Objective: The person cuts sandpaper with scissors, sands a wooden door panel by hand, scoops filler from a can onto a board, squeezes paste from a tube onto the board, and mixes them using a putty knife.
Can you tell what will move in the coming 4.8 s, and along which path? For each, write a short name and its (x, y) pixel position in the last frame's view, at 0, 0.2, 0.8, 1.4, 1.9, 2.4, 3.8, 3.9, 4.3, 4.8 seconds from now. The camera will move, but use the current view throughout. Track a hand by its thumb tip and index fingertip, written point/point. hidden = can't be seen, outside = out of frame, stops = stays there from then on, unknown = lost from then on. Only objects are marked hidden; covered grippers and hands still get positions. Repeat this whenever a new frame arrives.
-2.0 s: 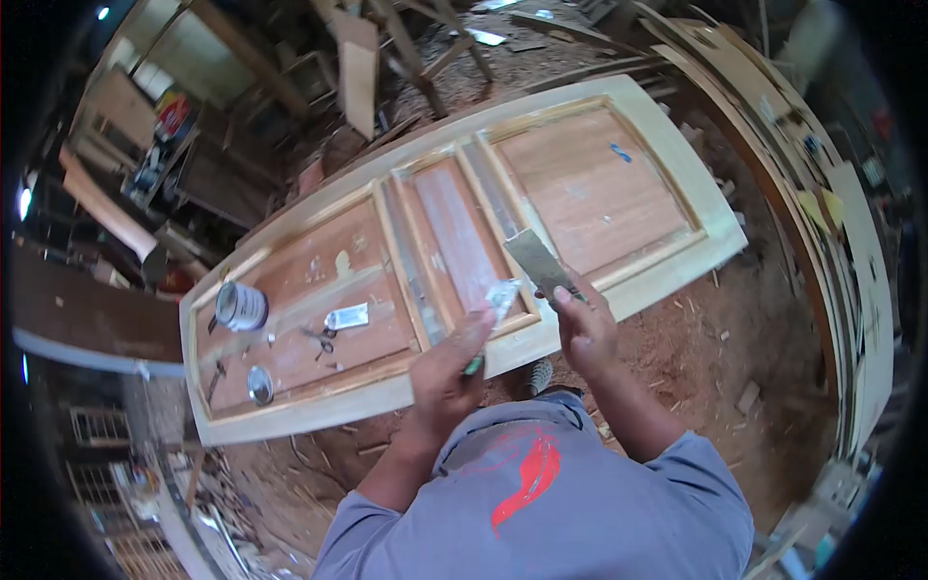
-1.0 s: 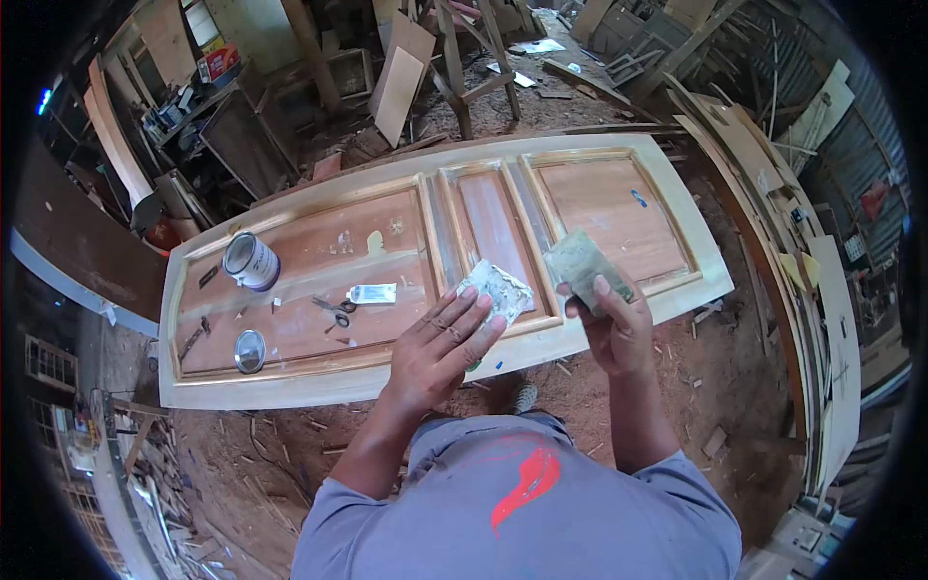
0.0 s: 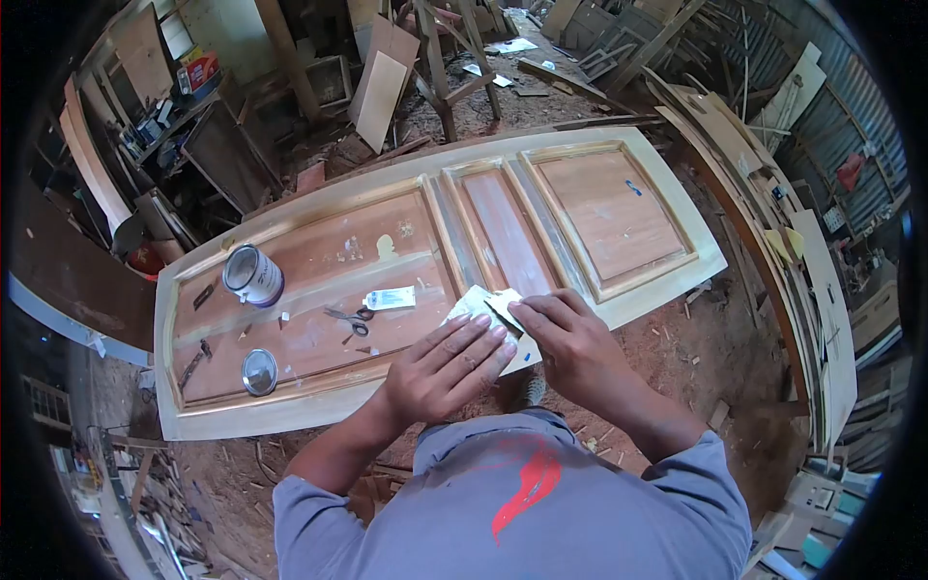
wide putty scraper with green grip: (477, 313) (480, 308) (507, 343) (387, 339) (345, 370) (358, 387) (305, 480) (306, 463) (263, 431) (290, 534)
narrow metal putty knife: (510, 309) (511, 313) (525, 324) (484, 318) (382, 367) (387, 368) (346, 395) (333, 407) (270, 426) (284, 521)
left hand: (486, 369)/(507, 347) (489, 373)/(511, 352) (493, 385)/(502, 377) (381, 367)/(385, 345) (361, 410)/(369, 383) (389, 426)/(391, 397) (311, 493)/(302, 489) (308, 473)/(303, 472) (284, 476)/(283, 468) (410, 564)/(419, 570)
right hand: (548, 340)/(522, 307) (555, 334)/(528, 304) (536, 324)/(524, 344) (487, 334)/(490, 339) (417, 359)/(386, 350) (416, 344)/(390, 344) (355, 399)/(352, 399) (337, 411)/(334, 412) (271, 427)/(270, 422) (283, 522)/(285, 520)

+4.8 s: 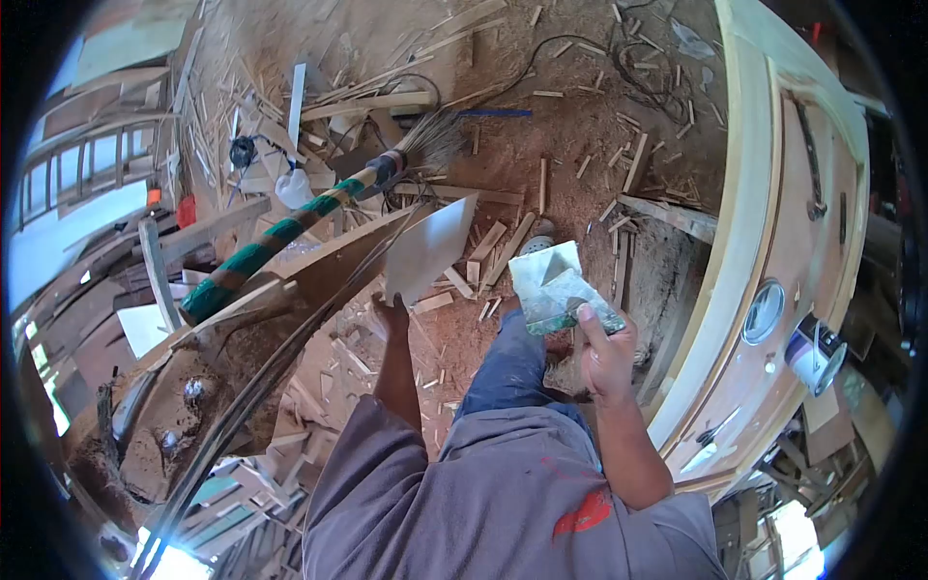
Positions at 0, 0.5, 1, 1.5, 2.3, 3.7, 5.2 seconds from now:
wide putty scraper with green grip: (545, 280) (590, 330) (691, 546) (637, 570) (656, 548) (616, 545) (624, 533)
narrow metal putty knife: (583, 300) (628, 356) (686, 548) (637, 573) (642, 554) (617, 546) (619, 536)
white rectangular mixing board: (429, 249) (484, 260) (823, 359) (699, 441) (723, 475) (659, 522) (661, 512)
left hand: (400, 292)/(386, 291) (455, 304)/(455, 296) outside/(275, 510) (660, 451)/(659, 417) (706, 473)/(710, 462) (615, 538)/(611, 532) (813, 361)/(814, 341)
right hand: (585, 309)/(581, 297) (622, 368)/(617, 350) (682, 555)/(679, 545) (634, 576)/(638, 569) (640, 558)/(643, 550) (617, 549)/(615, 543) (619, 537)/(616, 535)

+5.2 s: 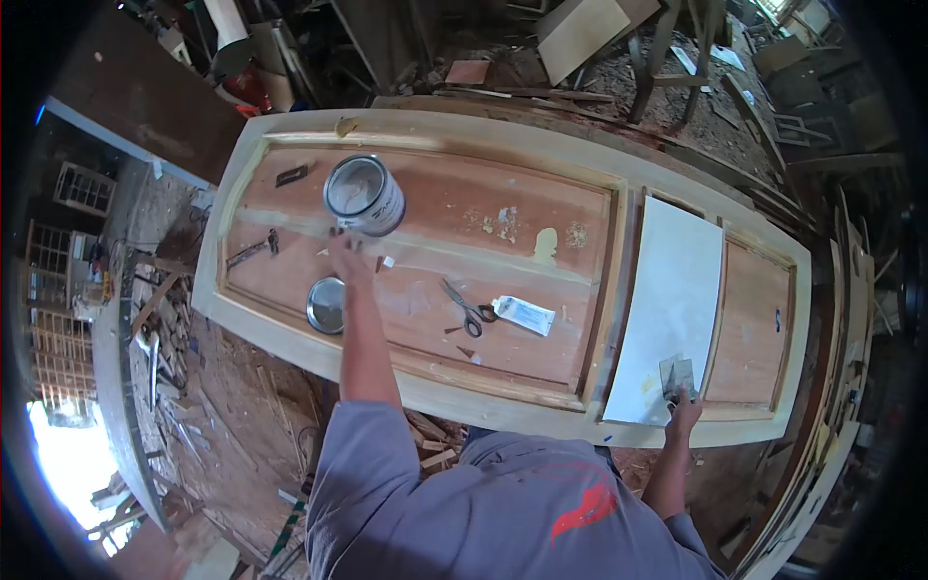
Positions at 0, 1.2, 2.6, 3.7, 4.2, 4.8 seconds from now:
narrow metal putty knife: (684, 380) (627, 296) (579, 303) (600, 313) (603, 327) (604, 327)
metal can of filler: (364, 197) (552, 264) (570, 308) stops
left hand: (343, 230)/(339, 225) (527, 218)/(546, 229) (527, 303)/(539, 283) (518, 308)/(525, 290) (545, 367)/(543, 363) (606, 410)/(603, 398)
right hand: (683, 383)/(682, 385) (631, 308)/(630, 302) (591, 304)/(595, 305) (612, 318)/(609, 325) (611, 333)/(605, 337) (616, 331)/(610, 337)

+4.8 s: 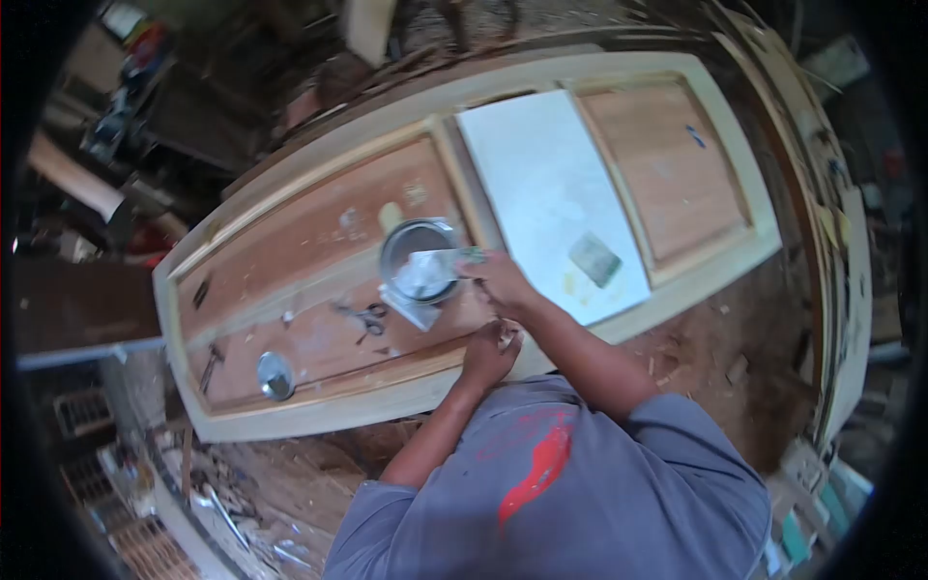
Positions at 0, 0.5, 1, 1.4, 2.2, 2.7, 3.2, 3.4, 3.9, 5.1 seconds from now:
wide putty scraper with green grip: (594, 260) (586, 240) (559, 227) stops
narrow metal putty knife: (442, 267) (457, 254) (452, 249) (507, 257) (616, 294) (620, 292) (617, 282) (605, 280) (580, 291) (412, 268)
left hand: (522, 336)/(515, 325) (597, 266)/(579, 228) (516, 327)/(507, 314) (488, 338)/(485, 334) (566, 327)/(551, 282) (564, 323)/(550, 285) (531, 334)/(519, 310) (517, 338)/(506, 317) (475, 334)/(471, 317) (430, 310)/(405, 304)
right hand: (456, 262)/(459, 271) (462, 255)/(459, 258) (461, 249)/(456, 253) (524, 255)/(524, 265) (627, 320)/(614, 300) (637, 313)/(625, 298) (628, 283)/(622, 281) (621, 280)/(613, 275) (597, 305)/(594, 295) (424, 273)/(440, 271)

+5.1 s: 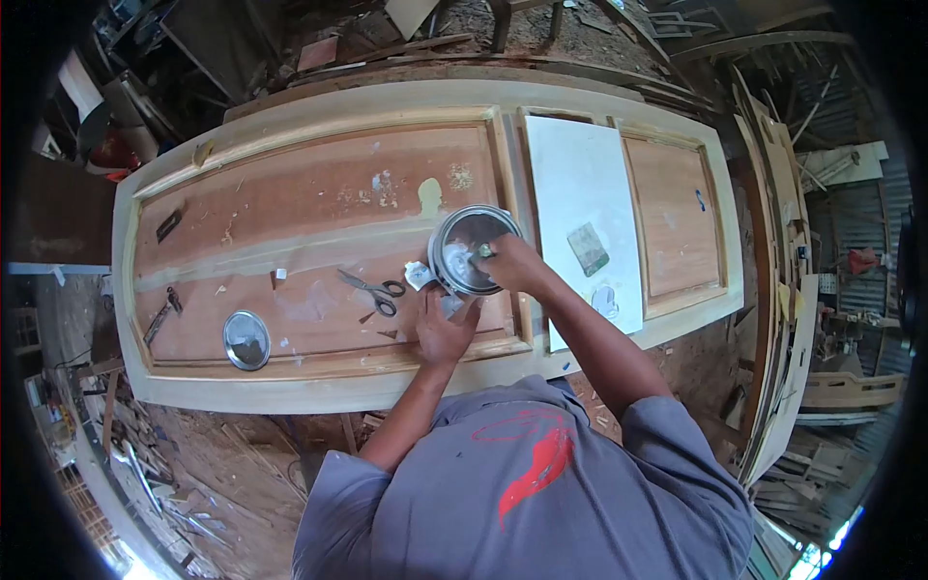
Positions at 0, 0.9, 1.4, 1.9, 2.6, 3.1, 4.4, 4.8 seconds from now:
wide putty scraper with green grip: (587, 248) (587, 248) (587, 248) (587, 248) (598, 239) (579, 300) (528, 311) (525, 303)
narrow metal putty knife: (476, 255) (506, 253) (585, 293) (608, 313) (614, 312) stops
round metal can lid: (246, 339) (246, 339) (246, 339) (246, 339) (246, 339) (246, 339) (449, 279) (493, 251)
left hand: (480, 302)/(452, 290) (470, 307)/(450, 291) (484, 320)/(474, 308) (597, 282)/(593, 271) (612, 254)/(604, 249) (594, 307)/(584, 297) (461, 330)/(457, 320) (501, 301)/(499, 289)
right hand: (479, 262)/(491, 264) (537, 248)/(534, 260) (615, 294)/(605, 298) (637, 337)/(636, 315) (650, 331)/(647, 309) (584, 304)/(593, 263) (536, 316)/(538, 293) (533, 309)/(545, 274)

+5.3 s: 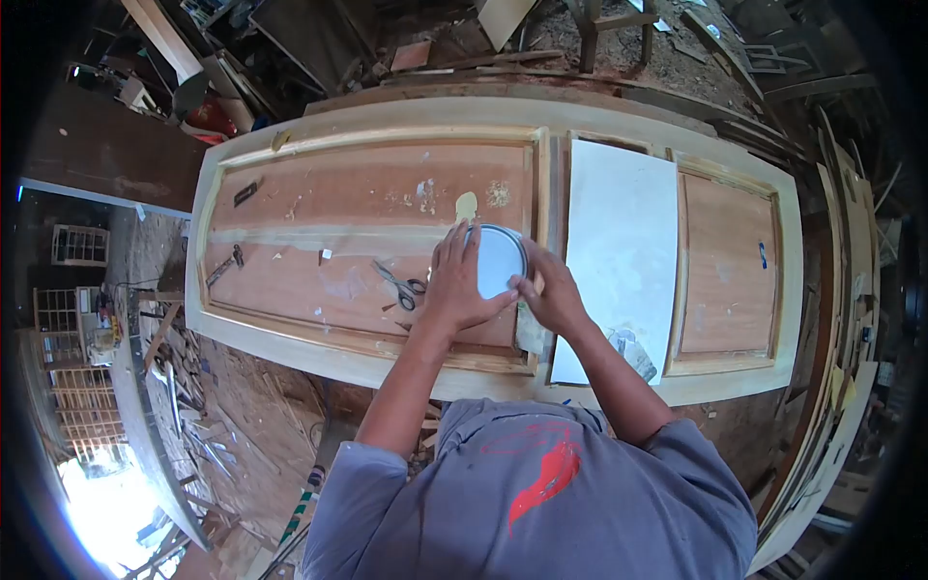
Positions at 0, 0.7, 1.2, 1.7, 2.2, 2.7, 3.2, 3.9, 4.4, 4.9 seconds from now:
white and blue paste tube: (451, 301) (451, 301) (439, 299) (581, 397) (624, 356) (609, 349) (598, 342) (603, 327) stops
left hand: (513, 295)/(474, 224) (450, 268)/(428, 249) (447, 304)/(433, 302) (568, 386)/(566, 384) (558, 377)/(539, 363) (563, 383)/(542, 358) (558, 381)/(541, 362) (585, 345)/(586, 333) stops
right hand: (515, 278)/(528, 238) (534, 283)/(540, 273) (555, 369)/(562, 359) (569, 418)/(592, 382) (607, 361)/(615, 346) (591, 356)/(598, 346) (589, 357)/(594, 343) (594, 347)/(594, 338) stops

